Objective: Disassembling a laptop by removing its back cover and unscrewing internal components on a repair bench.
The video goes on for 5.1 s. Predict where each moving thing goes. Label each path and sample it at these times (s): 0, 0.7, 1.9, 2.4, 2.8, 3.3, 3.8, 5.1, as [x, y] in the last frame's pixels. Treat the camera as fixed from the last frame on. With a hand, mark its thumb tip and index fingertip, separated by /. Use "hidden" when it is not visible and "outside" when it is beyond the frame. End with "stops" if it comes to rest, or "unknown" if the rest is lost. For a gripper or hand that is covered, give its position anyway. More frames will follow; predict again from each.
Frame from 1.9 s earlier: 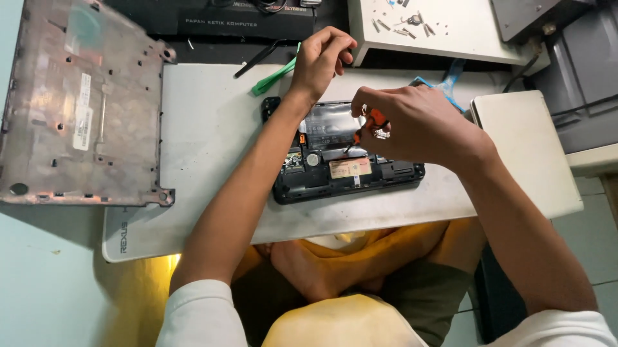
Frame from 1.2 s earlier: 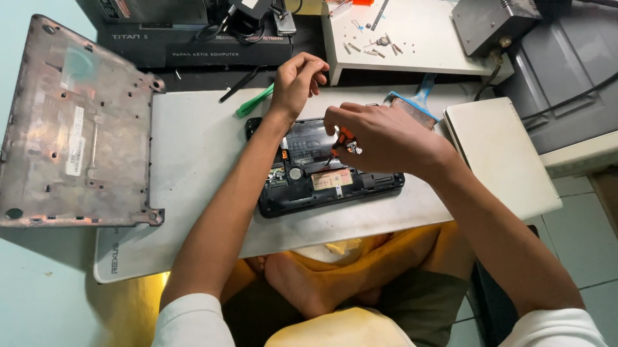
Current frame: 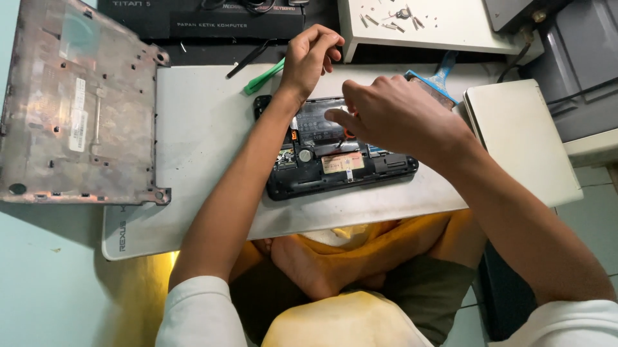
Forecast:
orange and black screwdriver: [349, 132] [355, 127] [354, 121] [348, 131] [350, 136] [359, 140] [354, 134] [368, 126]
left hand: [334, 36]/[343, 46] [335, 34]/[344, 43] [336, 38]/[344, 47] [335, 37]/[343, 47] [334, 38]/[343, 47] [344, 49]/[349, 56] [351, 53]/[354, 62] [339, 87]/[334, 90]
right hand: [341, 124]/[356, 111] [352, 132]/[347, 115] [350, 129]/[350, 114] [341, 126]/[357, 111] [341, 118]/[358, 112] [353, 131]/[358, 120] [354, 123]/[359, 114] [363, 132]/[362, 118]

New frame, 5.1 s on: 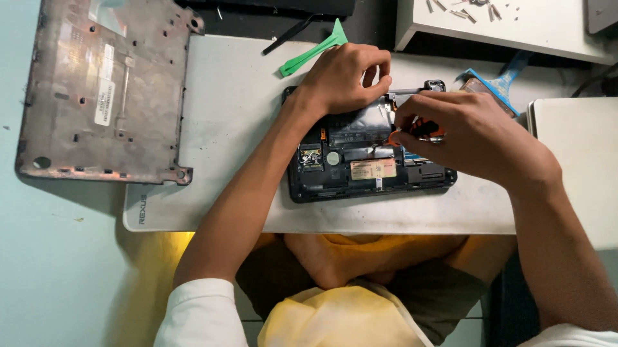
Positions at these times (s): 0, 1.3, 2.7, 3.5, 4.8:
orange and black screwdriver: [410, 133] [391, 138] [391, 124] [387, 124] [437, 83]
left hand: [385, 77]/[379, 79] [386, 82]/[378, 80] [379, 92]/[374, 81] [376, 84]/[371, 79] [382, 80]/[373, 82]
right hand: [402, 138]/[405, 123] [391, 129]/[381, 116] [388, 133]/[381, 109] [367, 115]/[389, 113] [422, 80]/[435, 69]

